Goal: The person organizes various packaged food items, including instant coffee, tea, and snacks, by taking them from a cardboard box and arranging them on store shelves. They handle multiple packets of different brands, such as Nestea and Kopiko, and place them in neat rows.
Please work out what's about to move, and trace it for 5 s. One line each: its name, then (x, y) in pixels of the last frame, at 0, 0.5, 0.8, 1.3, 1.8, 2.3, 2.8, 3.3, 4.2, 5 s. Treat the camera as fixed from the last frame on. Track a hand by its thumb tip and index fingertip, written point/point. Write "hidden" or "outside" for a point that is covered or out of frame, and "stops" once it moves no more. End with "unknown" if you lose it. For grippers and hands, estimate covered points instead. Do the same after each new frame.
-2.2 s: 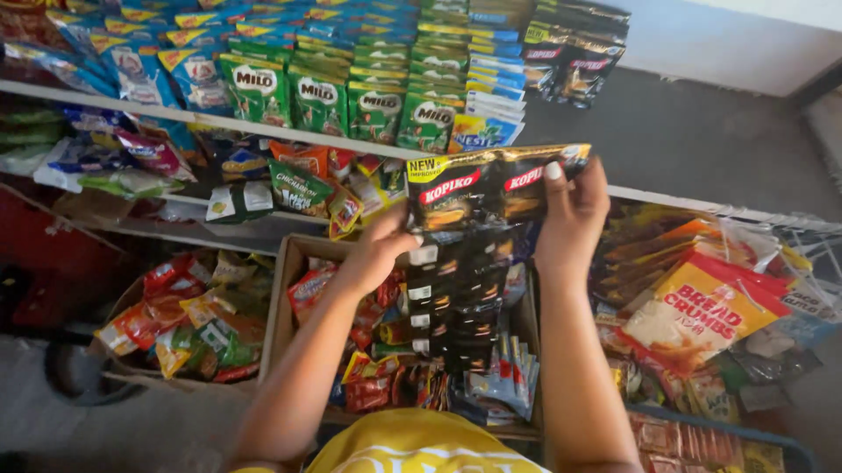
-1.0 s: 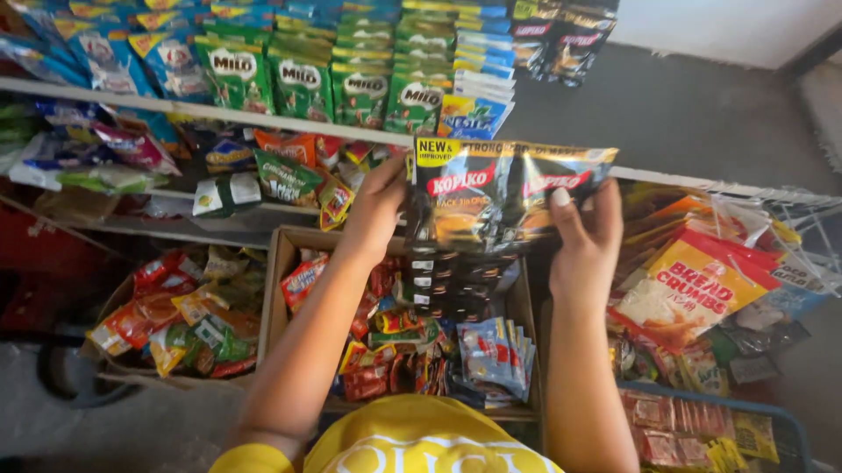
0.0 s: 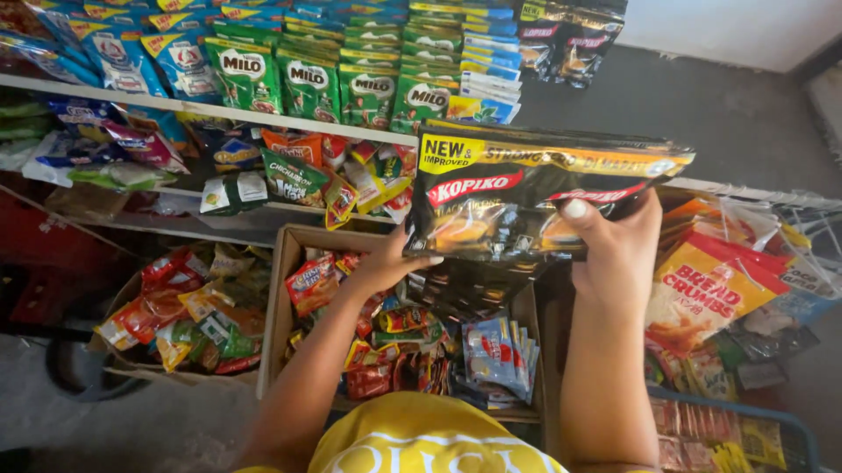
black Kopiko coffee sachet strip: (526, 204) (499, 211) (482, 226) (483, 225) (533, 205) (502, 236) (501, 252) (487, 230) (497, 220) (583, 202)
left hand: (438, 261)/(418, 199) (421, 182)/(440, 161) (404, 182)/(434, 168) (442, 224)/(416, 157) (439, 263)/(427, 199) (421, 188)/(432, 171) (420, 179)/(463, 172) (427, 221)/(417, 169) (397, 212)/(399, 198) (541, 139)/(556, 120)
right hand: (569, 200)/(598, 160) (530, 213)/(552, 187) (515, 225)/(533, 196) (519, 244)/(536, 182) (595, 194)/(608, 175) (551, 226)/(561, 207) (542, 245)/(558, 183) (530, 226)/(564, 170) (566, 200)/(555, 189) (632, 185)/(630, 168)

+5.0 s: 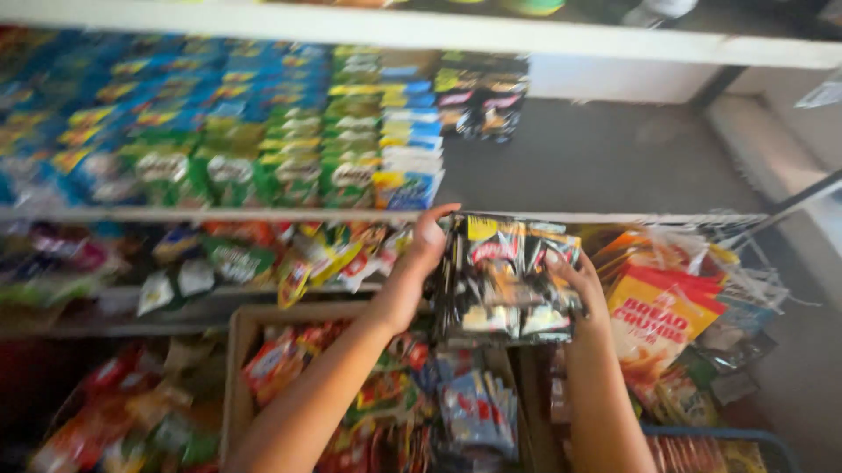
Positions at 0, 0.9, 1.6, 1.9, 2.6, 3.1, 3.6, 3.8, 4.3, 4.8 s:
black Kopiko coffee sachet strip: (508, 279) (521, 125) (496, 99) (492, 97) (485, 104) (483, 159) stops
light blue Nescafe sachet strip: (476, 414) (476, 414) (476, 414) (476, 414) (476, 414) (476, 414) (476, 429) (467, 425) (435, 362) (372, 369)
left hand: (444, 237)/(459, 213) (492, 176)/(455, 109) (485, 184)/(470, 144) (484, 185)/(470, 144) (500, 206)/(472, 153) (450, 276)/(445, 250) (430, 431)/(426, 407) (431, 419)/(424, 385) (413, 348)/(392, 320) (333, 327)/(327, 330)
right hand: (548, 258)/(546, 239) (533, 173)/(535, 135) (523, 148)/(546, 127) (560, 89)/(543, 88) (525, 105)/(513, 99) (559, 232)/(552, 221) (486, 407)/(505, 389) (485, 396)/(484, 385) (461, 319)/(457, 308) (432, 303)/(427, 297)

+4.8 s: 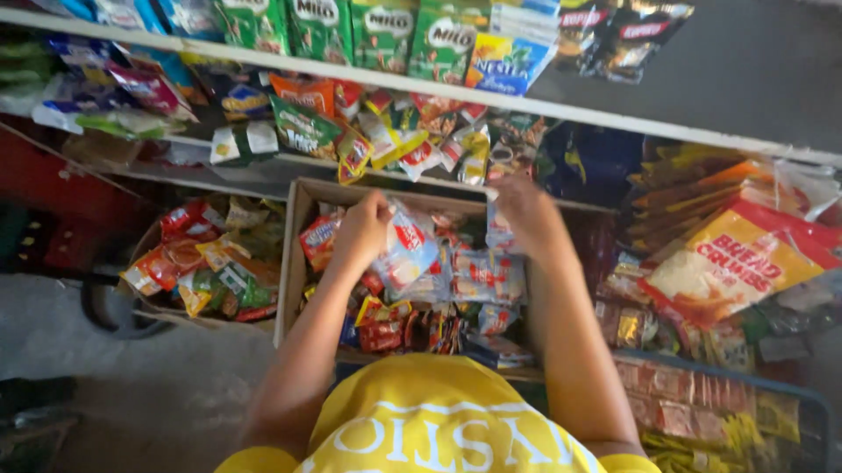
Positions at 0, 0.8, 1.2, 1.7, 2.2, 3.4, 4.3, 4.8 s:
light blue Nescafe sachet strip: (414, 256) (514, 191) (529, 159) (473, 217) (455, 227) (577, 157) (518, 226) (611, 89)
left hand: (391, 208)/(383, 210) (434, 191)/(439, 161) (458, 165)/(478, 155) (444, 178)/(449, 186) (418, 200)/(436, 197) (447, 231)/(446, 206) (454, 214)/(463, 149) (460, 173)/(459, 164)
right hand: (498, 202)/(494, 195) (586, 173)/(563, 116) (589, 120)/(606, 80) (572, 162)/(581, 140) (490, 200)/(488, 189) (644, 191)/(660, 117) (551, 203)/(572, 168) outside

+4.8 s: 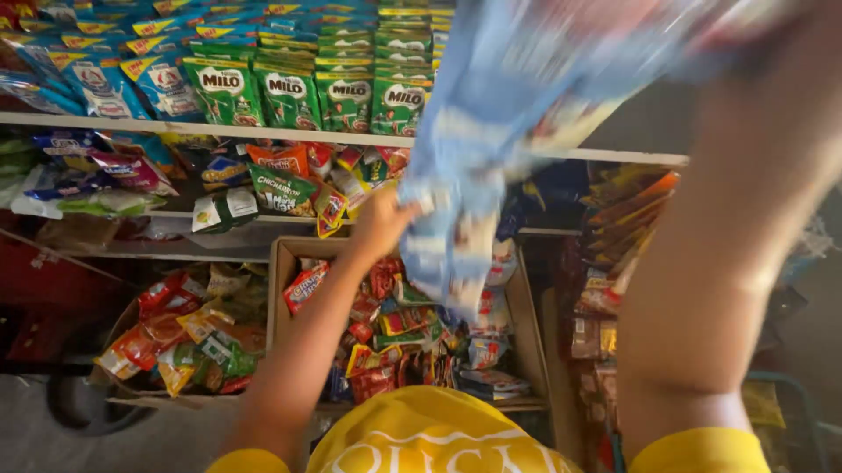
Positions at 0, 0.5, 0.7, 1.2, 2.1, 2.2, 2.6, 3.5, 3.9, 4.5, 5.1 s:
light blue Nescafe sachet strip: (507, 118) (502, 60) (471, 106) (438, 232) (446, 200) (445, 199) (475, 179) (469, 226) (508, 187) (477, 237) (471, 259)
left hand: (426, 212)/(424, 205) (412, 193)/(400, 145) (412, 241)/(402, 203) (395, 205)/(399, 165) (427, 254)/(402, 181) (426, 248)/(403, 182) (389, 271)/(384, 184) (402, 169)/(421, 149) (392, 248)/(395, 182) (382, 161)/(399, 152) (437, 210)/(450, 189)
right hand: (672, 44)/outside outside (544, 62)/(561, 15) (464, 226)/(477, 190) (465, 209)/(519, 157) (466, 211)/(520, 147) (500, 193)/(525, 142) (494, 232)/(509, 192) (541, 198)/(535, 154) (534, 231)/(514, 195) (508, 266)/(511, 216)

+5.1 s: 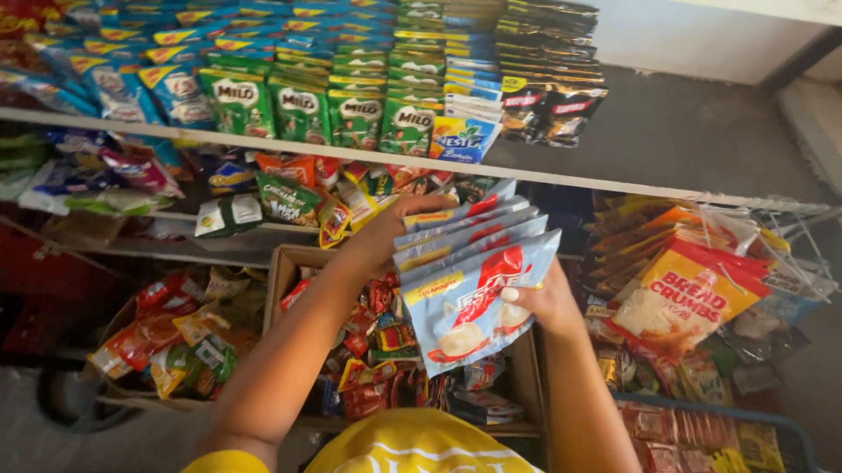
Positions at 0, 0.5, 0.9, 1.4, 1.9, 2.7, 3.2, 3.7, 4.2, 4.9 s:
light blue Nescafe sachet strip: (474, 282) (598, 196) (728, 83) (691, 88) (645, 51) (634, 58) stops
light blue Nescafe sachet strip: (482, 374) (482, 374) (482, 374) (482, 374) (482, 374) (482, 374) (482, 374) (497, 312) (491, 311) (550, 175)
left hand: (442, 229)/(457, 209) (522, 189)/(522, 166) (687, 129)/(671, 52) (654, 126)/(639, 58) (628, 89)/(582, 60) (641, 177)/(621, 135) (463, 320)/(460, 292) (425, 413)/(427, 383) (435, 399)/(426, 375) (468, 355)/(451, 295)
right hand: (510, 291)/(517, 239) (604, 226)/(618, 188) (719, 121)/(773, 75) (675, 150)/(670, 118) (640, 87)/(639, 60) (700, 109)/(724, 75) (552, 336)/(548, 317) (514, 284)/(518, 280) (502, 276)/(530, 263) (589, 226)/(613, 187)

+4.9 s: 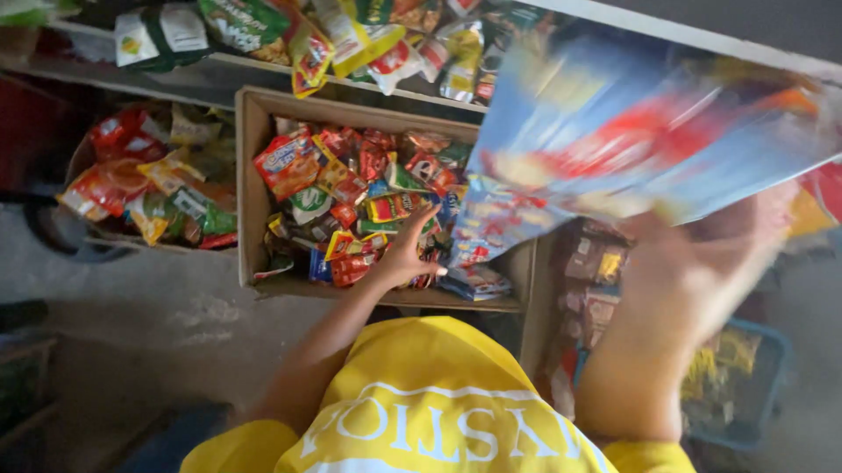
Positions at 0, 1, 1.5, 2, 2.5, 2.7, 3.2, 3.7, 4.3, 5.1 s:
light blue Nescafe sachet strip: (605, 151) (480, 223) (465, 221) (427, 251) (432, 270) (436, 257) (443, 211) (498, 197) (463, 218) (544, 156)
left hand: (445, 273)/(433, 204) (412, 183)/(456, 154) (394, 227)/(428, 239) (381, 202)/(414, 187) (355, 209)/(366, 193) (394, 235)/(404, 197) (421, 231)/(416, 189) (401, 229)/(397, 199) (430, 212)/(424, 160) (402, 205)/(392, 164)
right hand: (636, 201)/(703, 147) (462, 238)/(441, 224) (604, 153)/(487, 147) (475, 245)/(437, 221) (488, 277)/(479, 229) (493, 262)/(486, 218) (495, 192)/(537, 146) (566, 235)/(581, 167) (499, 203)/(536, 154) (606, 198)/(643, 131)

